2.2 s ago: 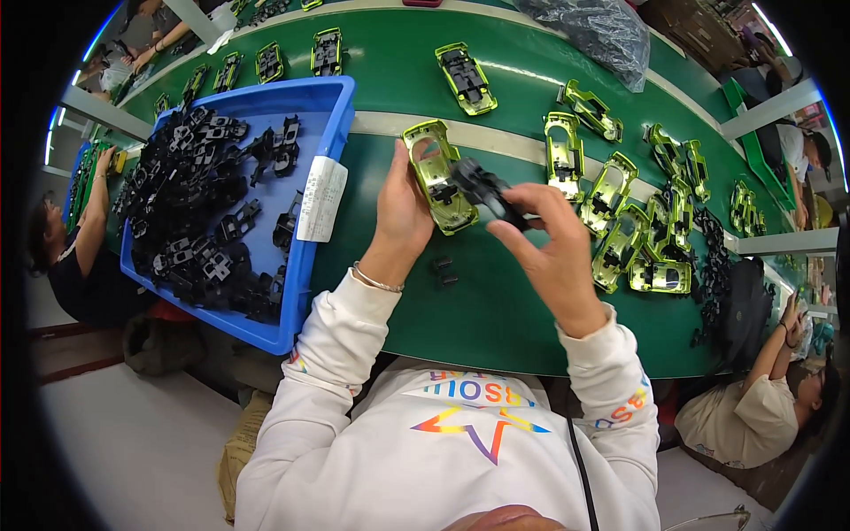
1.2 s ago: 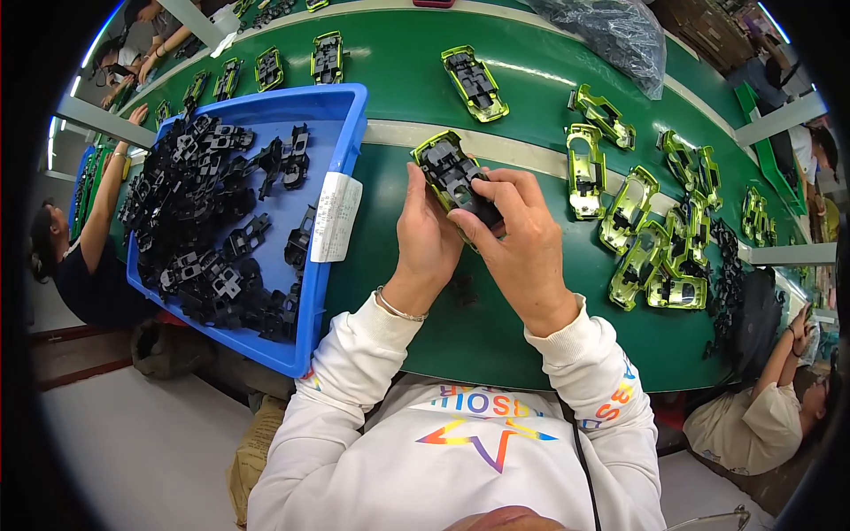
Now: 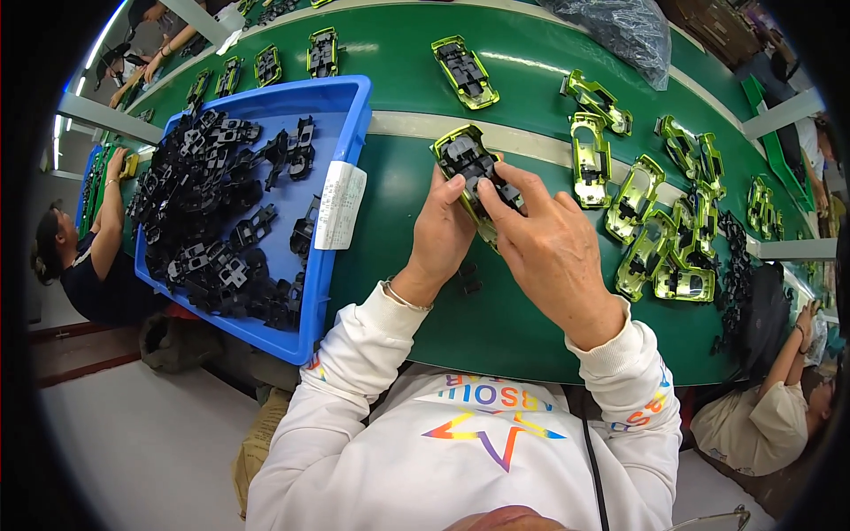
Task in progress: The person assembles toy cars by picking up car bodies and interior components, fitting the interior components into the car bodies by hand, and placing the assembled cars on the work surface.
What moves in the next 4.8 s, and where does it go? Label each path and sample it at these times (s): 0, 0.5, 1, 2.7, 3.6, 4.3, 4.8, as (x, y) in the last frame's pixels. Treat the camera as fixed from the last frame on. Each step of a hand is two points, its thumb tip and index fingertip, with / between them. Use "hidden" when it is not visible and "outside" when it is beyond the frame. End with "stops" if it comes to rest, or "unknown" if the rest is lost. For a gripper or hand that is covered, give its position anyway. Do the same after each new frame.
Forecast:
lime green toy car body: (475, 183) (473, 190) (479, 196) (469, 178) (484, 169) (443, 57) (443, 57)
black plastic car interior: (477, 174) (471, 179) (478, 188) (465, 163) (480, 158) (442, 55) (442, 55)
small black dashboard piece: (469, 279) (469, 279) (469, 279) (473, 184) (489, 185) (480, 71) hidden
lime green toy car body: (596, 102) (596, 102) (596, 102) (596, 102) (596, 102) (596, 102) (521, 60)
left hand: (457, 176)/(473, 144) (461, 183)/(471, 147) (472, 180)/(464, 136) (468, 182)/(464, 127) (479, 180)/(466, 130) (457, 171)/(453, 141) (458, 149)/(465, 124)
right hand: (512, 226)/(492, 187) (500, 207)/(492, 176) (494, 148)/(494, 128) (491, 179)/(499, 167) (500, 158)/(497, 155) (513, 66)/(521, 43) (530, 104)/(544, 47)

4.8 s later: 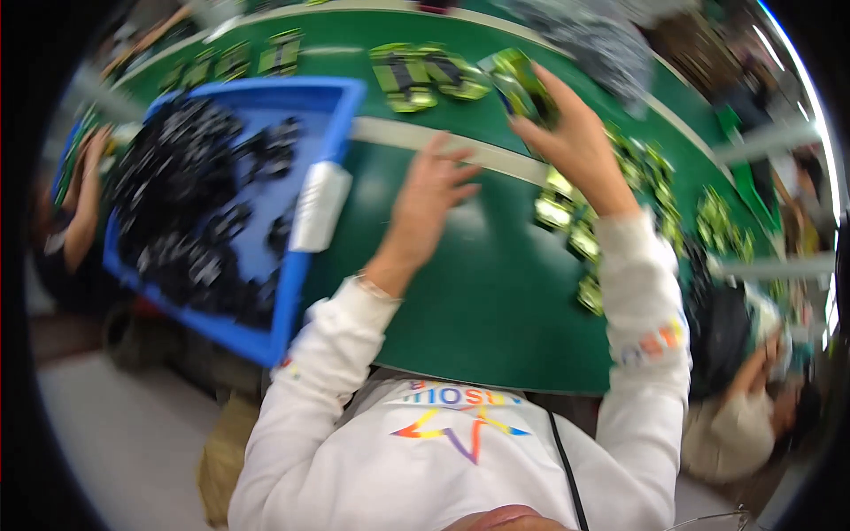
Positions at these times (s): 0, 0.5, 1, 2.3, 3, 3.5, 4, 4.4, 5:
lime green toy car body: (522, 88) (354, 239) hidden (415, 185) (417, 180) (429, 196) (416, 187) (416, 177) (419, 169)
bunch of black car interiors: hidden hidden (211, 181) (497, 242) (514, 252) stops
black plastic car interior: hidden hidden hidden hidden (545, 202) (472, 189) (457, 177) (428, 171) (425, 171)
left hand: (445, 163)/(453, 139) (430, 181)/(436, 151) (430, 216)/(446, 194) (374, 148)/(406, 141) (387, 143)/(418, 139) (456, 180)/(442, 149) (392, 151)/(428, 137) (382, 158)/(437, 141) (379, 160)/(436, 142)
right hand: (517, 127)/(538, 74) (295, 202)/(243, 134) (232, 194)/(194, 165) (518, 278)/(520, 225) (532, 219)/(529, 177) (472, 191)/(479, 156) (470, 216)/(481, 164) (440, 207)/(454, 158) (434, 210)/(452, 168)

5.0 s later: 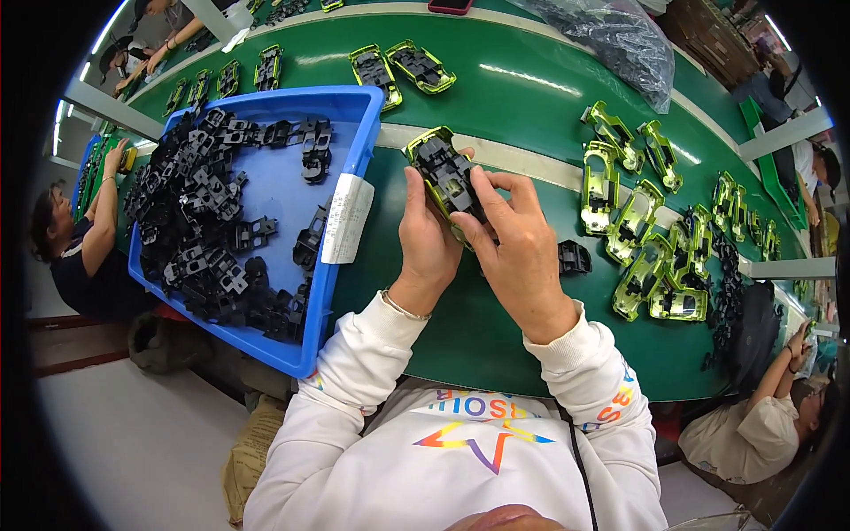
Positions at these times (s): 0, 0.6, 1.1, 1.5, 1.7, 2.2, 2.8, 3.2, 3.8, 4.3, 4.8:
lime green toy car body: (446, 182) (457, 185) (473, 200) (469, 199) (455, 192) (426, 184) (432, 185) (449, 189) (456, 192) (487, 212) (484, 212)
black plastic car interior: (450, 179) (460, 177) (471, 184) (481, 194) (456, 185) (428, 180) (432, 180) (450, 181) (457, 183) (487, 202) (483, 198)
bunch of small black dashboard pieces: hidden hidden hidden hidden hidden (713, 308) (685, 325) (659, 333) (594, 316) (599, 322) (599, 322)
small black dashboard piece: hidden hidden hidden hidden hidden hidden hidden hidden hidden (574, 245) (496, 203)
left hand: (402, 169)/(460, 148) (411, 171)/(462, 148) (467, 185)/(480, 151) (468, 179)/(480, 149) (459, 173)/(463, 147) (429, 167)/(436, 142) (432, 168)/(442, 143) (450, 172)/(453, 146) (459, 174)/(463, 147) (477, 185)/(491, 160) (453, 178)/(485, 162)
right hand: (462, 219)/(478, 174) (479, 228)/(468, 185) (491, 235)/(478, 196) (527, 236)/(523, 200) (649, 277)/(653, 252) (703, 302)/(716, 289) (674, 320)/(692, 308) (651, 326)/(670, 322) (593, 321)/(603, 310) (563, 263)/(579, 241) (513, 222)/(513, 201)

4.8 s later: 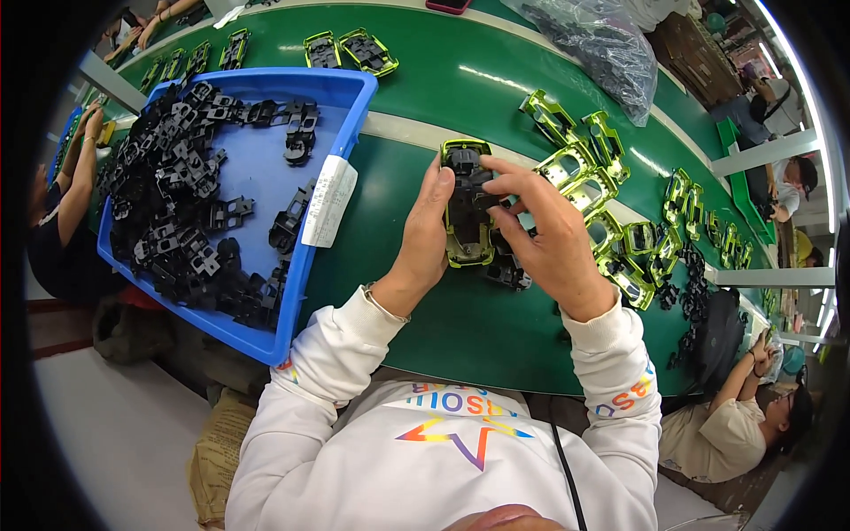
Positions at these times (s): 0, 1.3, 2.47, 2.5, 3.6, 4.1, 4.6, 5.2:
lime green toy car body: (466, 203) (496, 209) (464, 52) (470, 48) (426, 56) stops
black plastic car interior: (466, 190) (497, 195) (463, 46) (470, 47) (426, 53) stops
small black dashboard piece: (481, 195) (490, 225) hidden hidden (427, 70) stops
lime green toy car body: (550, 118) (550, 118) (532, 65) (528, 61) (400, 154) (424, 162) (427, 166) (431, 172)
black plastic car interior: hidden hidden hidden hidden (461, 232) (444, 161) stops
left hand: (439, 168)/(470, 156) (474, 213)/(477, 161) (465, 53)/(430, 38) (474, 58)/(447, 46) (388, 132)/(404, 136) (392, 147)/(429, 138) (391, 155)/(437, 144) (396, 162)/(443, 155)
right hand: (496, 213)/(498, 193) (493, 219)/(509, 183) (525, 102)/(541, 77) (519, 98)/(534, 72) (482, 218)/(457, 218) (468, 176)/(465, 142) (451, 205)/(465, 165) (452, 208)/(462, 168)

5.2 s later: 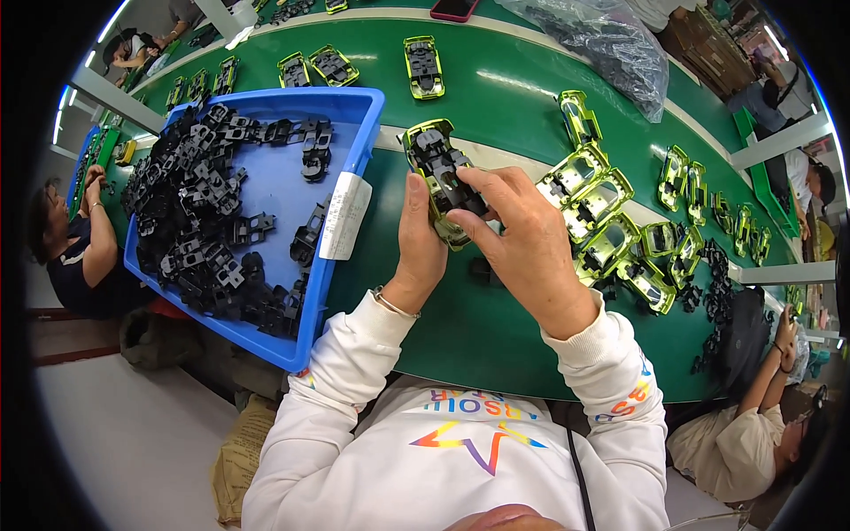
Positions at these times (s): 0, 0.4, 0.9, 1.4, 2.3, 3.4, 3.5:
lime green toy car body: (441, 183) (441, 183) (453, 190) (464, 199) (487, 201) (473, 195) (473, 195)
black plastic car interior: (448, 177) (447, 179) (455, 177) (463, 181) (475, 184) stops
small black dashboard piece: hidden hidden hidden hidden (591, 316) (560, 256) (550, 244)
left hand: (406, 175)/(453, 165) (403, 182)/(444, 163) (404, 186)/(456, 170) (410, 187)/(474, 183) (479, 199)/(484, 166) (436, 170)/(484, 158) (435, 170)/(483, 157)
right hand: (461, 218)/(469, 178) (462, 224)/(466, 178) (468, 232)/(460, 191) (480, 240)/(467, 198) (545, 215)/(536, 179) (563, 274)/(562, 256) (551, 262)/(552, 243)

